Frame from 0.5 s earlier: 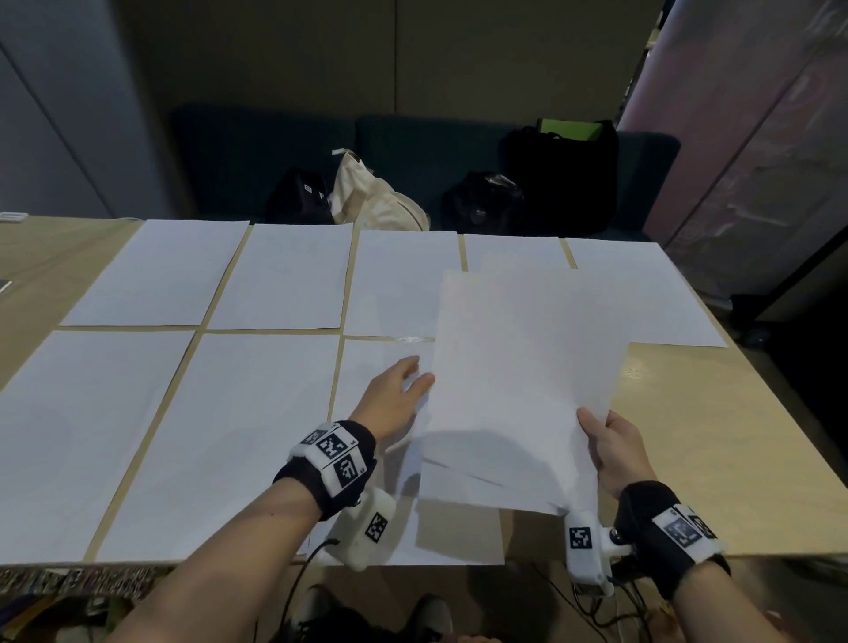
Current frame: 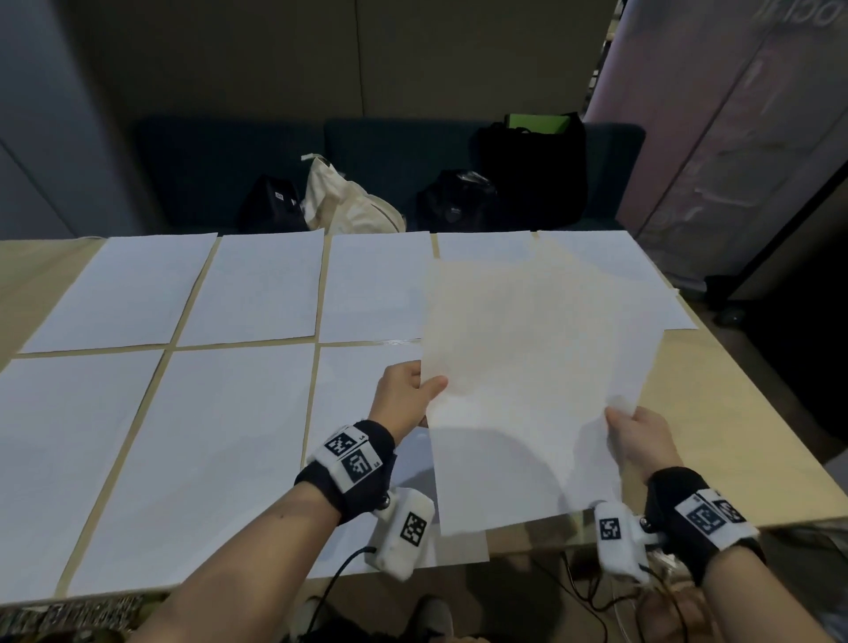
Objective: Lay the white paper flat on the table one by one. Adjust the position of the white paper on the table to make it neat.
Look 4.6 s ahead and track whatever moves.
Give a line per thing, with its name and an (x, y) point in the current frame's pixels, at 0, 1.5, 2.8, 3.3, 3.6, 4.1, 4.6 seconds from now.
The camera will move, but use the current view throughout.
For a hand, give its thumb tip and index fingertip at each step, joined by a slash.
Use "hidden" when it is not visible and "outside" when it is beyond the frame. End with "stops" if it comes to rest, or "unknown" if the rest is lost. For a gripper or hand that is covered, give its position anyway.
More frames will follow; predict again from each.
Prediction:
white paper sheet: (506, 391) (553, 425) (549, 430) stops
white paper sheet: (580, 367) (682, 412) (701, 427) stops
left hand: (442, 376)/(449, 379) (510, 422)/(474, 356) (524, 497)/(527, 429) stops
right hand: (611, 409)/(602, 411) (650, 446)/(649, 419) (655, 468)/(649, 436) stops

